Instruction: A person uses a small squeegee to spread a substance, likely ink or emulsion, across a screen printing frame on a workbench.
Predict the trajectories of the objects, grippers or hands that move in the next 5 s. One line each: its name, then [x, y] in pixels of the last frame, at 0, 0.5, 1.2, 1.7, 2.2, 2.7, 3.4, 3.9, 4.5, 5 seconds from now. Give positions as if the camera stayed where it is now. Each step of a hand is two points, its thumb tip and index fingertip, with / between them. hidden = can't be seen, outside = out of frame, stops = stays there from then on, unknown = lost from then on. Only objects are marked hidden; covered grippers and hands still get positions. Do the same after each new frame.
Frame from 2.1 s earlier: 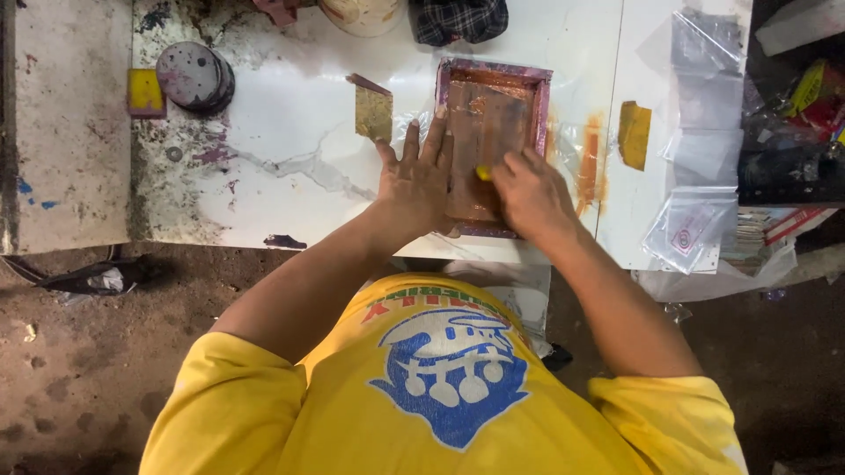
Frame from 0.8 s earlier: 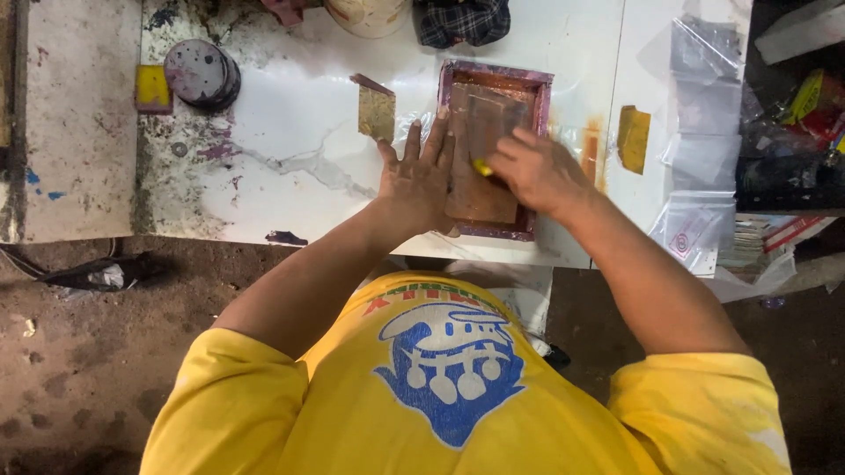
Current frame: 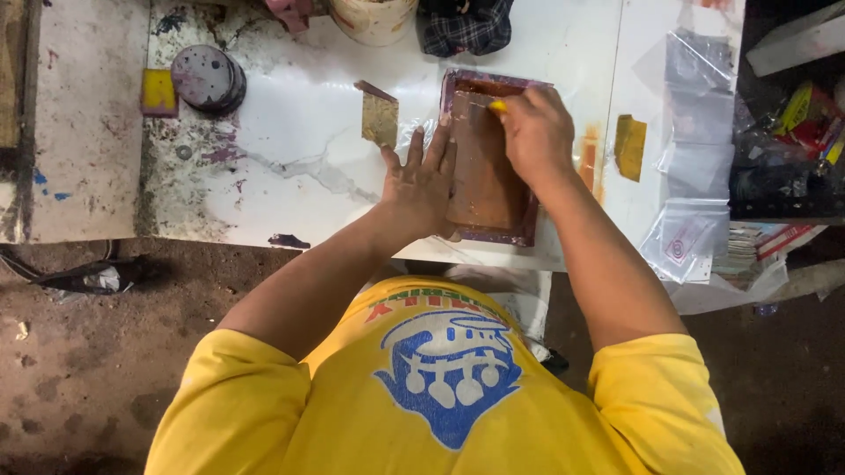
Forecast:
small yellow squeegee: [500, 107] [492, 188] [502, 99] [473, 200] [500, 192] [505, 111] [496, 100] [486, 187] [495, 159] [498, 114]
right hand: [501, 116]/[507, 113] [502, 194]/[503, 192] [514, 102]/[516, 110] [479, 203]/[487, 205] [507, 188]/[513, 190] [500, 121]/[513, 119] [517, 106]/[512, 116] [495, 197]/[500, 201] [485, 172]/[491, 170] [500, 127]/[507, 124]

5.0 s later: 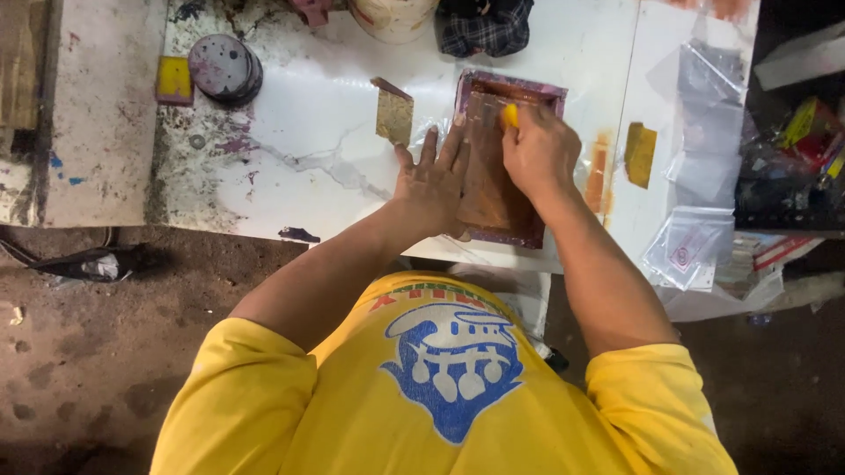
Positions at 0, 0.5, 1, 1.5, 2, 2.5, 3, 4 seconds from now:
small yellow squeegee: [511, 116] [503, 113] [494, 207] [506, 125] [482, 153] [489, 224] [512, 123] [516, 98]
right hand: [512, 129]/[520, 126] [512, 115]/[513, 120] [496, 222]/[500, 212] [509, 136]/[514, 130] [487, 154]/[490, 158] [501, 218]/[510, 222] [508, 132]/[520, 131] [526, 106]/[526, 115]

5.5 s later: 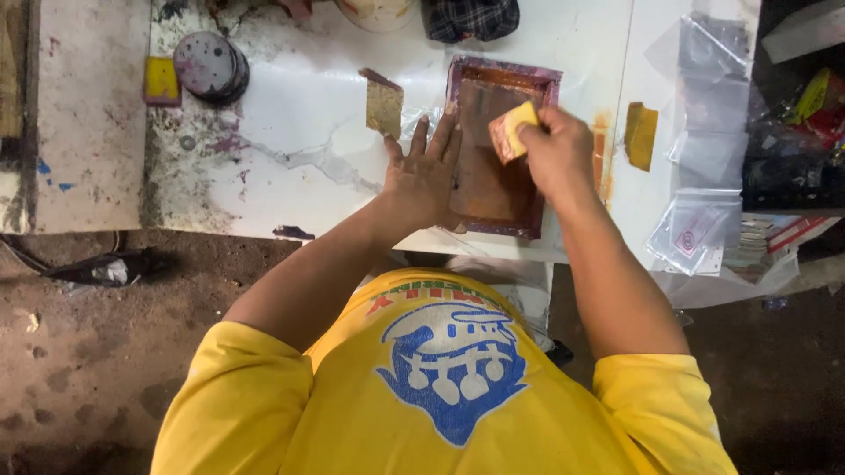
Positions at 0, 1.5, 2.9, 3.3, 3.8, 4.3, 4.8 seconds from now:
small yellow squeegee: [515, 131] [501, 113] [513, 97] [515, 96] [485, 97] [475, 199] [483, 215]
right hand: [518, 132]/[518, 128] [507, 119]/[509, 112] [514, 102]/[525, 100] [513, 107]/[523, 104] [492, 99]/[499, 106] [483, 203]/[495, 203] [487, 213]/[501, 214]

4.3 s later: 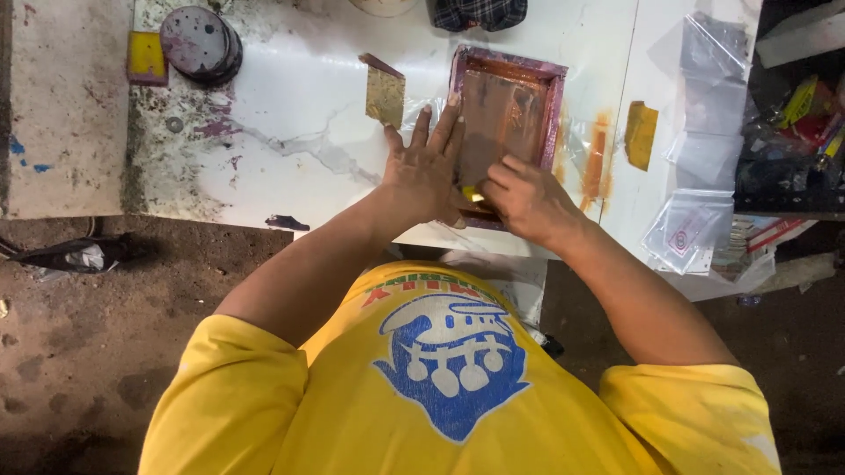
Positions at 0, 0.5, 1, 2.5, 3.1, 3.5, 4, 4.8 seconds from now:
small yellow squeegee: [475, 194] [483, 210] [519, 119] [501, 152] [492, 185] [517, 96] [521, 90] [495, 120]
right hand: [484, 198]/[496, 198] [487, 208]/[500, 209] [526, 122]/[534, 130] [508, 161]/[518, 168] [493, 193]/[502, 193] [516, 107]/[522, 104] [523, 101]/[531, 101] [498, 129]/[508, 134]

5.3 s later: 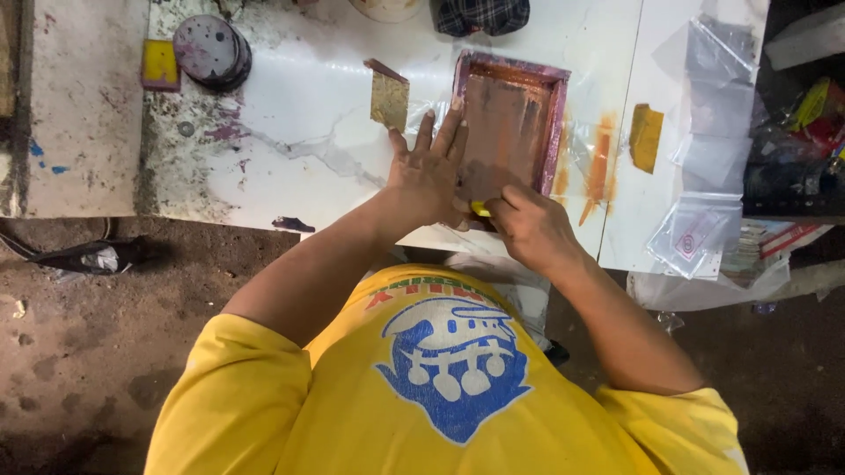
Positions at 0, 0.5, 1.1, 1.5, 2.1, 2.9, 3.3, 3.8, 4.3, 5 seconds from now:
small yellow squeegee: [483, 208] [499, 213] [518, 99] [523, 98] [499, 148] [522, 119] [518, 101] [497, 81] [469, 204] [504, 159]
right hand: [489, 216]/[496, 216] [511, 217]/[517, 205] [520, 105]/[529, 103] [522, 108]/[531, 107] [510, 156]/[514, 157] [523, 123]/[532, 122] [520, 108]/[528, 110] [506, 84]/[513, 98] [479, 210]/[491, 210] [510, 172]/[510, 164]

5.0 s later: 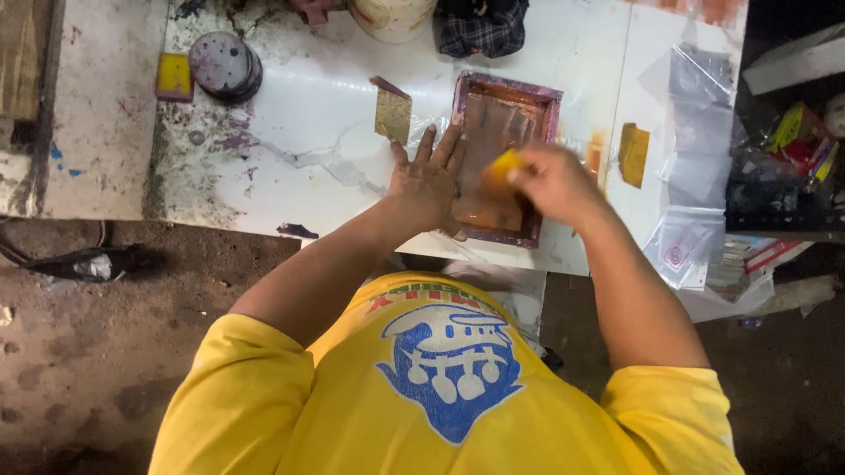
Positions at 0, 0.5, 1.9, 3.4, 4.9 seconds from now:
small yellow squeegee: [503, 169] [510, 122] [500, 158] [488, 223] [511, 104]
right hand: [509, 181]/[509, 174] [510, 130]/[520, 129] [499, 165]/[502, 165] [498, 235]/[503, 234] [517, 116]/[523, 112]

